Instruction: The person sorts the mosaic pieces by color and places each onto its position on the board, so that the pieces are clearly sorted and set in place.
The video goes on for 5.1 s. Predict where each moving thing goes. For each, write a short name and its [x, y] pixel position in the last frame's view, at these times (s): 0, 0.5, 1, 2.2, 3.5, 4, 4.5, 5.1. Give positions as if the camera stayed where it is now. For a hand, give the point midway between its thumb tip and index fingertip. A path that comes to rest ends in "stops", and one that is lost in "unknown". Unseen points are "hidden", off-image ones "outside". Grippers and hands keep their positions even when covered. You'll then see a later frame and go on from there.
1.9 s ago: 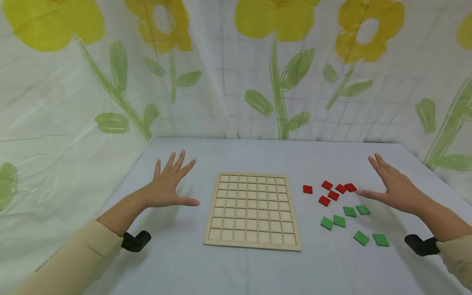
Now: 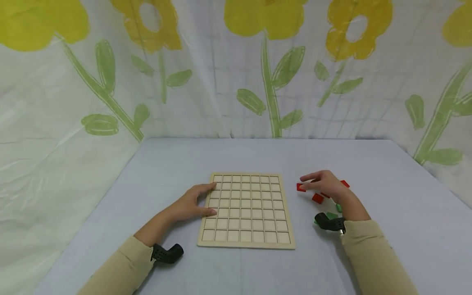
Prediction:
red square tile: [301, 187] [301, 187] [301, 187] [274, 178] [235, 185] [223, 191] [218, 191] [215, 193]
right hand: [297, 183] [299, 187] [300, 188] [273, 180] [233, 187] [221, 191] [216, 192] [213, 194]

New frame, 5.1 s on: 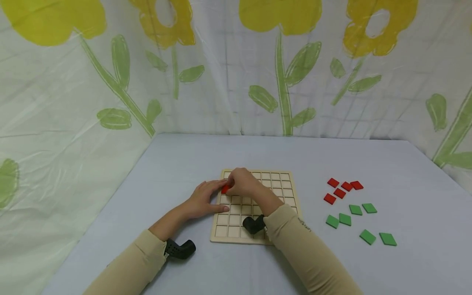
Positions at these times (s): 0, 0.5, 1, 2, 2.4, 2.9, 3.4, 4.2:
right hand: [224, 191] [229, 189] [249, 187] [295, 192] [310, 192] [325, 193] [327, 200] [328, 202]

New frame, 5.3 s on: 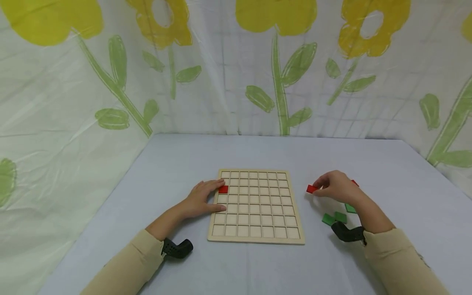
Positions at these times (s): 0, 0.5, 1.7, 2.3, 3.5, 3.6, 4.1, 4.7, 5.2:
red square tile: [311, 189] [294, 184] [252, 180] [238, 183] [233, 189] stops
right hand: [310, 192] [293, 187] [250, 183] [236, 185] [230, 190] [230, 189] [233, 188] [251, 177] [283, 167]

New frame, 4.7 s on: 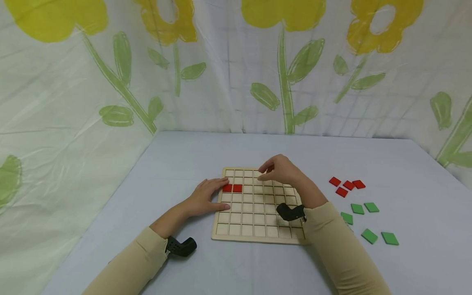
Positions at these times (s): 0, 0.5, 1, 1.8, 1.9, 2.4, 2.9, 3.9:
red square tile: [335, 181] [335, 181] [335, 181] [335, 181] [335, 181] [335, 181] [334, 181] [321, 177]
right hand: [256, 176] [288, 167] [316, 163] [333, 177] [333, 178] [333, 183] [332, 183] [319, 180]

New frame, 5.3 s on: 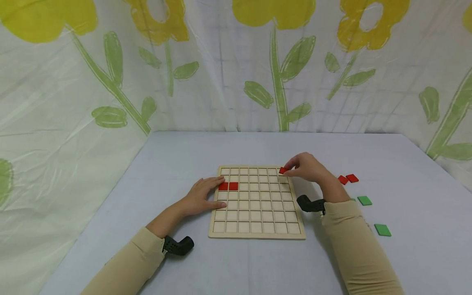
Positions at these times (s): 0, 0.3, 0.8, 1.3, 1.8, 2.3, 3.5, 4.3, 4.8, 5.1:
red square tile: [283, 170] [273, 173] [254, 178] [245, 180] [244, 184] stops
right hand: [281, 173] [271, 175] [252, 180] [242, 182] [241, 185] [241, 186] [268, 181] [315, 179] [329, 180] [332, 183]

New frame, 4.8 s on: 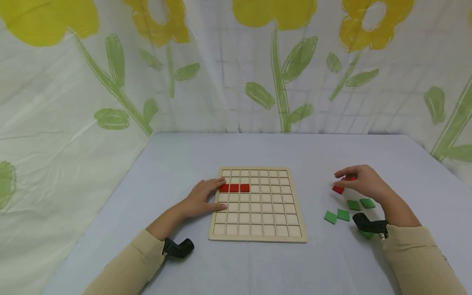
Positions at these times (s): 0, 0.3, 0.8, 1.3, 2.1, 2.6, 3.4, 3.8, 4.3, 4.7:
red square tile: [338, 189] [338, 189] [338, 189] [337, 189] [335, 188] [323, 184] [302, 180] [291, 178] [276, 177] [264, 179]
right hand: [331, 182] [334, 185] [336, 191] [336, 192] [333, 191] [322, 186] [301, 183] [290, 181] [274, 180] [262, 181]

